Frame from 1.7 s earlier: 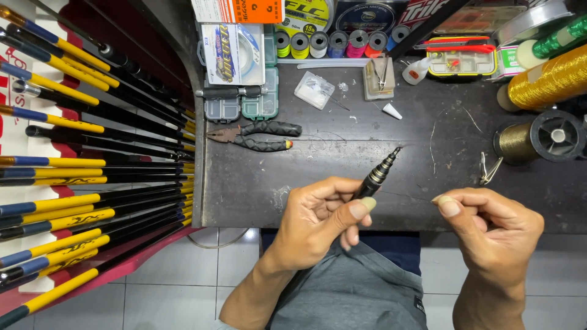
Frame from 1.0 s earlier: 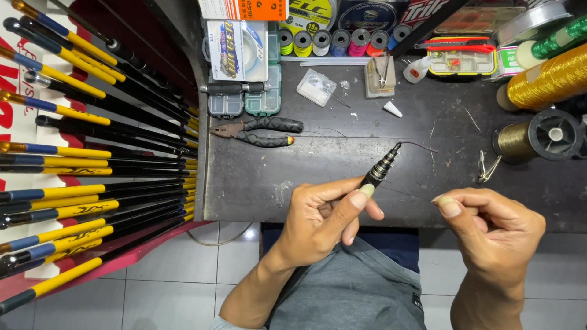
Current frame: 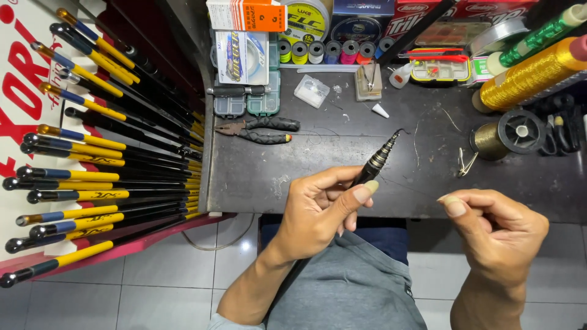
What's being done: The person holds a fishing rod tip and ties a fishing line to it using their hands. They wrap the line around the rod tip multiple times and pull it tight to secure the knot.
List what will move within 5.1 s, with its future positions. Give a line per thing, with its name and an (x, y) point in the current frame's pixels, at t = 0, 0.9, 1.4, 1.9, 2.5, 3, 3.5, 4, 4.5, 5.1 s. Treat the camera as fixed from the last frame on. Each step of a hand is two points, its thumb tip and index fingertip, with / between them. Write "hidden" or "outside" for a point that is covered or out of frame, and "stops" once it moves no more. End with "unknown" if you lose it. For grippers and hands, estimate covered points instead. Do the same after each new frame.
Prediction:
black telescopic fishing rod: (368, 173) (369, 134) (373, 137) (363, 127) (362, 116) (359, 113) (362, 115) (360, 116) (363, 121) (369, 118)
thin dark wrapping thread: (409, 189) (413, 153) hidden hidden hidden hidden hidden hidden hidden hidden
left hand: (368, 192)/(375, 174) (363, 150)/(376, 136) (379, 159)/(371, 151) (366, 143)/(358, 145) (352, 129)/(368, 139) (363, 130)/(351, 117) (363, 131)/(357, 122) (360, 132)/(356, 124) (372, 145)/(356, 123) (364, 136)/(368, 135)
right hand: (450, 197)/(450, 197) (462, 164)/(460, 165) (460, 161)/(458, 162) (469, 152)/(465, 154) (467, 144)/(463, 149) (485, 149)/(480, 153) (480, 146)/(478, 151) (479, 143)/(477, 148) (471, 144)/(470, 147) (472, 147)/(471, 150)

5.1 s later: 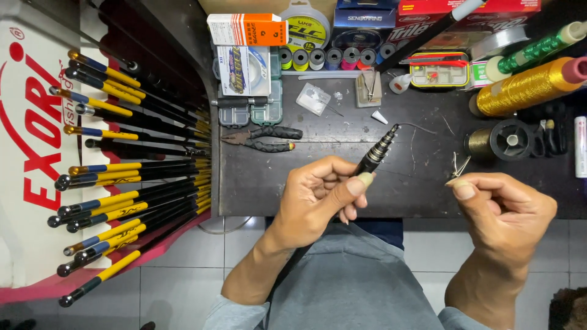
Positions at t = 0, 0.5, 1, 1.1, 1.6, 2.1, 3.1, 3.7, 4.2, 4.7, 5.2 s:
black telescopic fishing rod: (367, 166) (370, 172) (368, 171) (368, 169) (363, 169) (339, 159) (358, 163) (358, 167) (358, 165) (355, 167) (314, 159)
metal nail clipper: (459, 167) (459, 167) (459, 167) (459, 167) (459, 167) (459, 167) (430, 169) (399, 176) (394, 178) (391, 180) (415, 141)
left hand: (363, 185)/(367, 178) (373, 193)/(366, 182) (376, 195)/(355, 178) (372, 192)/(357, 182) (373, 176)/(380, 188) (351, 162)/(347, 180) (372, 159)/(361, 158) (371, 163)/(359, 166) (367, 162)/(358, 169) (362, 163)/(355, 167) (331, 153)/(327, 157)
right hand: (459, 180)/(458, 180) (460, 181)/(458, 182) (454, 181)/(453, 180) (452, 180)/(451, 180) (447, 181)/(446, 183) (504, 164)/(494, 162) (437, 175)/(434, 181) (395, 196)/(431, 172) (392, 196)/(424, 177) (391, 193)/(419, 177) (408, 150)/(420, 128)

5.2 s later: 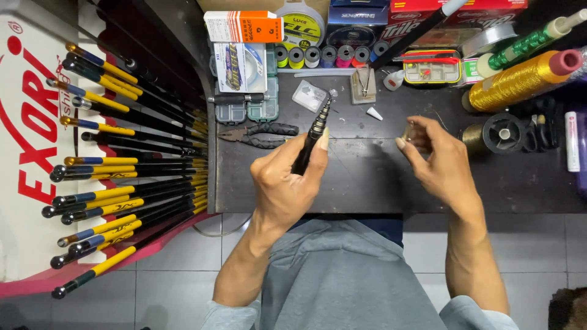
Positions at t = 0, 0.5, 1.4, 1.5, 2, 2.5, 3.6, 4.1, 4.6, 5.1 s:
black telescopic fishing rod: (308, 147) (335, 145) (345, 153) (344, 153) (352, 157) (355, 159) (356, 154) (317, 152) (317, 154) (324, 155)
metal nail clipper: (408, 134) (418, 140) (446, 157) (451, 160) stops
left hand: (324, 141)/(321, 145) (346, 146)/(347, 159) (369, 174)/(334, 160) (364, 171)/(328, 163) (359, 178)/(354, 166) (361, 181)/(347, 176) (355, 162)/(353, 151) (321, 160)/(313, 150) (318, 162)/(317, 149) (326, 163)/(325, 150)
right hand: (402, 144)/(413, 121) (431, 158)/(446, 140) (434, 164)/(434, 167) (442, 165)/(442, 168) (448, 164)/(446, 168) (445, 167)/(445, 168) (435, 173)/(436, 177) (433, 162)/(430, 157) (402, 173)/(418, 167) (402, 167)/(408, 168)

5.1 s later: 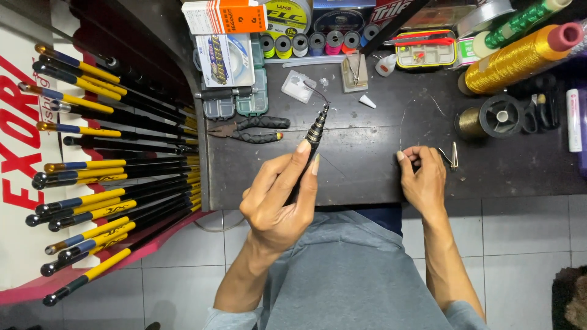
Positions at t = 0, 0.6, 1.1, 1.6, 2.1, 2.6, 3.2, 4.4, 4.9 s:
left hand: (312, 158)/(309, 145) (310, 159)/(306, 143) (310, 156)/(306, 141) (311, 155)/(308, 140) (313, 155)/(311, 140) (317, 157)/(313, 142) (318, 157)/(315, 142) (322, 161)/(312, 146) (304, 155)/(294, 141)
right hand: (399, 155)/(405, 156) (423, 123)/(431, 113) (426, 96)/(432, 100) (417, 136)/(441, 113) (436, 128)/(457, 111) (441, 117)/(447, 122) (438, 114)/(442, 119) (436, 131)/(443, 111) (351, 210)/(345, 200)

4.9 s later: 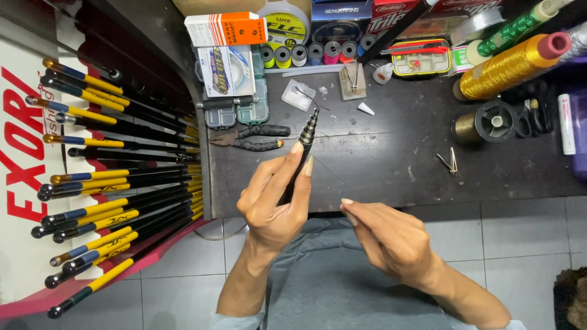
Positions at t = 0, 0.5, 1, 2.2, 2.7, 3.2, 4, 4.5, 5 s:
black telescopic fishing rod: (303, 151) (300, 149) (301, 148) (301, 149) (299, 150) (290, 148) (282, 149) (267, 149) (230, 147)
left hand: (306, 162)/(296, 149) (304, 161)/(293, 148) (304, 158)/(298, 144) (305, 161)/(296, 147) (304, 161)/(292, 148) (297, 159)/(284, 145) (286, 157)/(278, 142) (274, 158)/(258, 146) (239, 155)/(222, 145)
right hand: (353, 216)/(347, 206) (336, 250)/(327, 239) (431, 153)/(432, 147) (352, 218)/(349, 212) (320, 268)/(314, 258) outside/(278, 326) (380, 211)/(377, 201) (405, 188)/(412, 185) (445, 185)/(441, 174)

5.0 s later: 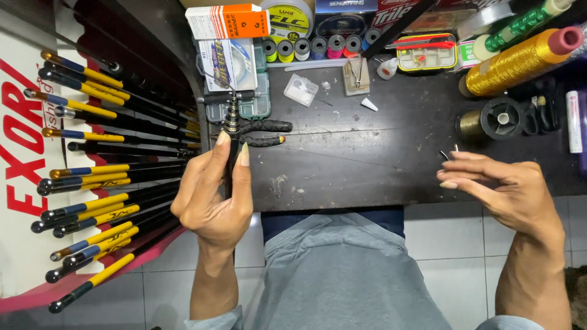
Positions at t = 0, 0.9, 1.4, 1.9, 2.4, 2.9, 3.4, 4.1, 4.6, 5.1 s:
black telescopic fishing rod: (232, 143) (242, 146) (283, 152) (319, 158) (327, 161) (327, 162) (333, 150) (355, 152) (359, 154) (346, 147)
thin dark wrapping thread: (339, 158) (353, 165) (328, 181) hidden hidden hidden hidden hidden hidden hidden
short piece of pale fishing line: hidden hidden hidden (390, 198) (385, 182) (393, 186) hidden hidden hidden hidden
left hand: (241, 151)/(224, 141) (250, 153)/(233, 142) (289, 160)/(276, 148) (321, 170)/(313, 156) (327, 172)/(322, 159) (329, 174)/(321, 160) (334, 164)/(327, 148) (352, 169)/(348, 152) (372, 184)/(353, 153) (382, 192)/(338, 146)
right hand: (450, 183)/(446, 172) (473, 179)/(476, 183) (388, 211)/(392, 212) (401, 207)/(407, 205) (411, 198)/(413, 192) (420, 195)/(420, 194) (429, 182)/(426, 181) (409, 157)/(411, 161) (357, 148)/(356, 154) (369, 150)/(365, 150)

